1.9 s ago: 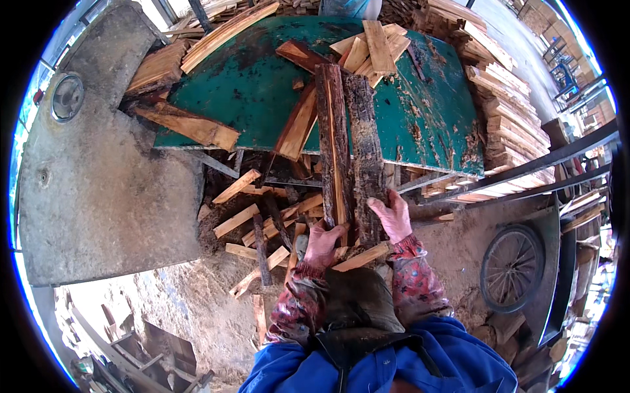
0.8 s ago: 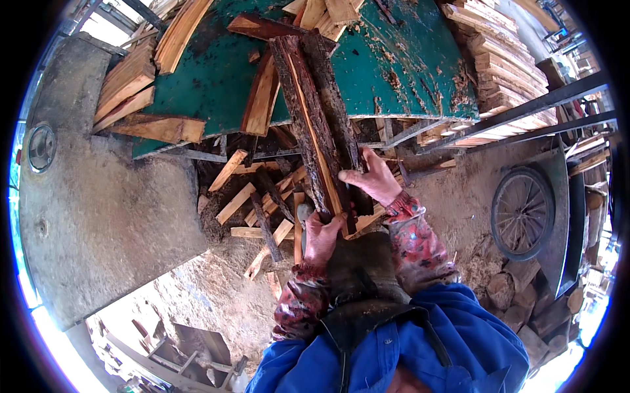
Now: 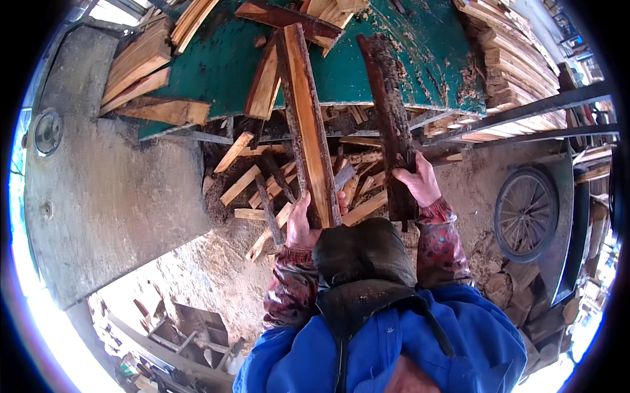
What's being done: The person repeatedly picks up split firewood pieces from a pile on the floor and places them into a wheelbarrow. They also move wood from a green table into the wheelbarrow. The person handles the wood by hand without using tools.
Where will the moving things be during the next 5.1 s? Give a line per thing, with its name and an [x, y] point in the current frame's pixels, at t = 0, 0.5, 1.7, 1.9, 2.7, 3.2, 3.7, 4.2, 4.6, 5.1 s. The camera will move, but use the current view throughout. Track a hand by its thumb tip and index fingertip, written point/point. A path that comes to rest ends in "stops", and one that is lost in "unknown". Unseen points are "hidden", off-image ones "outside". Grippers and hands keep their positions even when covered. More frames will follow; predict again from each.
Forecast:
bark-edged slab with orange stripe: [307, 126] [288, 123] [319, 16] stops
dark bark-covered slab: [391, 126] [413, 142] [172, 167] [161, 148] [151, 148] [146, 149] [150, 147] [152, 157] [245, 173] [392, 201]
brown tapered plank: [163, 110] [163, 110] [151, 119] [150, 111] [168, 137] [168, 139] [161, 129] [193, 138] [310, 121] [451, 216]
long pale plank with reddish edge: [136, 90] [136, 90] [136, 90] [136, 90] [136, 90] [129, 112] [149, 138] [164, 141] [260, 83] [443, 173]
left hand: [308, 194]/[331, 191] [312, 209]/[313, 199] [174, 160]/[180, 154] [163, 141]/[166, 136] [173, 136]/[173, 134] [169, 138]/[172, 135] [177, 143]/[182, 139] [236, 197]/[227, 183] [314, 208]/[303, 172] [422, 268]/[431, 253]
right hand: [397, 173]/[396, 152] [414, 195]/[417, 174] [200, 137]/[194, 117] [192, 124]/[179, 102] [181, 125]/[176, 110] [177, 108]/[177, 87] [212, 174]/[204, 139] [244, 211]/[245, 170] [322, 230]/[330, 190] [419, 286]/[437, 271]

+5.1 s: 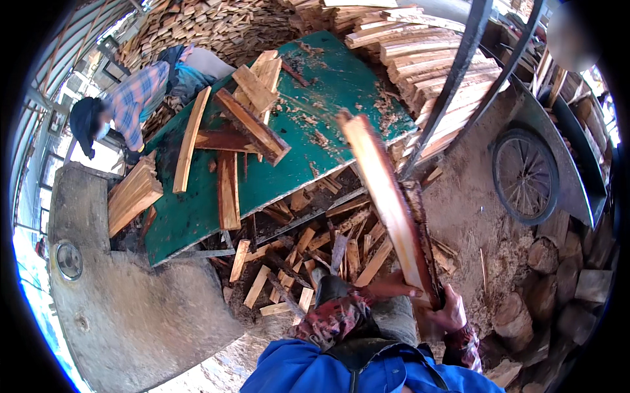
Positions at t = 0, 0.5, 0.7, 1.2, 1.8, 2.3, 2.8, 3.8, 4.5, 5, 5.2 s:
dark bark-covered slab: [363, 249] [461, 219] [505, 205] hidden hidden hidden hidden hidden hidden hidden hidden
brown tapered plank: [418, 236] [476, 243] [516, 233] hidden hidden hidden hidden hidden hidden hidden hidden
long pale plank with reddish edge: [389, 204] [468, 243] [506, 233] hidden hidden hidden hidden hidden hidden hidden hidden
long dark bark strip: hidden hidden hidden hidden hidden [334, 262] [334, 262] [293, 268] [302, 283] [320, 297] [321, 301]
left hand: [417, 292]/[424, 275] [453, 279]/[449, 279] [446, 268]/[444, 271] [379, 272]/[378, 275] [385, 289]/[385, 288] [352, 336]/[353, 334] [388, 368]/[390, 367] [344, 356]/[336, 360] [330, 359]/[327, 357] [324, 358]/[328, 358] [321, 356]/[324, 353]
right hand: [424, 309]/[437, 288] [458, 296]/[464, 288] [488, 277]/[489, 271] [587, 134]/[582, 138] [440, 274]/[440, 278] [433, 272]/[434, 271] [415, 253]/[416, 252] [314, 272]/[316, 263] [318, 290]/[318, 286] [348, 306]/[347, 303] [346, 307]/[346, 305]

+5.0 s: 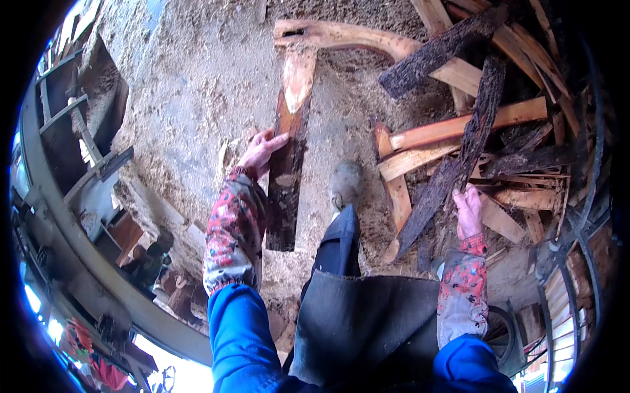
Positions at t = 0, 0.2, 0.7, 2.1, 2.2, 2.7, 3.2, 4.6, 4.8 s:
half-barked slab with pale tip: [290, 147] [297, 154] [331, 172] [456, 174] [467, 180] [505, 179] [505, 179] [514, 170] [516, 168]
long dark bark strip: [480, 120] [482, 132] [461, 111] [461, 111] [461, 111] [461, 111] [461, 111] [530, 145] [534, 144]
short dark bark piece: [426, 208] [426, 208] [426, 208] [439, 179] [489, 114] [458, 81] [488, 81] [462, 135] [460, 131]
wide flat pale plank: [500, 220] [500, 220] [500, 220] [500, 220] [500, 220] [499, 227] [532, 245] [513, 161] [516, 162]
speckled orange wood wedge: [522, 198] [522, 198] [522, 198] [522, 198] [522, 198] [522, 198] [522, 198] [531, 192] [533, 192]
narrow orange plank: [463, 125] [463, 125] [463, 125] [463, 125] [463, 125] [463, 125] [463, 125] [503, 115] [498, 110]
left hand: [284, 135]/[278, 131] [292, 131]/[298, 131] [316, 119]/[329, 121] [480, 212]/[483, 188] [492, 216]/[497, 193] [476, 137]/[463, 112] [483, 133]/[481, 103] [479, 168]/[479, 148] [473, 169]/[473, 146]
right hand: [456, 191]/[459, 183] [461, 193]/[462, 188] [457, 207]/[459, 196] [432, 263]/[429, 255] [446, 250]/[438, 252] [495, 219]/[487, 215] [501, 237]/[502, 236] [492, 203]/[503, 192] [499, 204]/[501, 190]

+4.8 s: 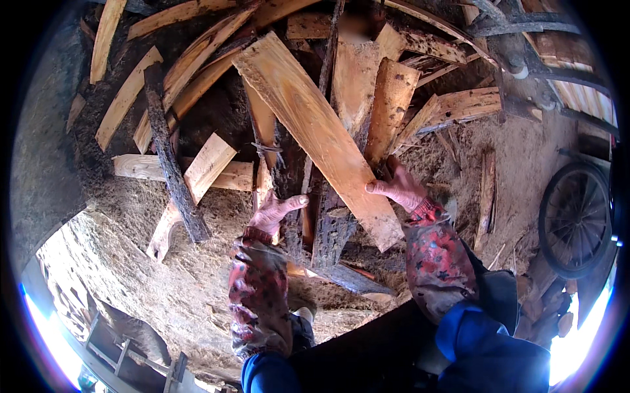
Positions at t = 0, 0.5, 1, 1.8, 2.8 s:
half-barked slab with pale tip: [349, 123] [359, 121] [386, 114] [407, 247] hidden
short dark bark piece: [285, 172] [288, 191] [297, 232] [243, 368] hidden
wide flat pale plank: [320, 138] [328, 160] [363, 281] outside hidden
speckled orange wood wedge: [390, 110] [417, 121] [491, 191] [525, 344] [598, 284]
narrow orange plank: [263, 126] [264, 135] [262, 166] hidden hidden
left hand: [303, 201]/[292, 176] [317, 218]/[302, 186] [330, 266]/[320, 230] [277, 372]/[264, 334] unknown
right hand: [367, 187]/[371, 156] [371, 211]/[374, 173] [381, 258]/[382, 222] outside/[372, 351] unknown

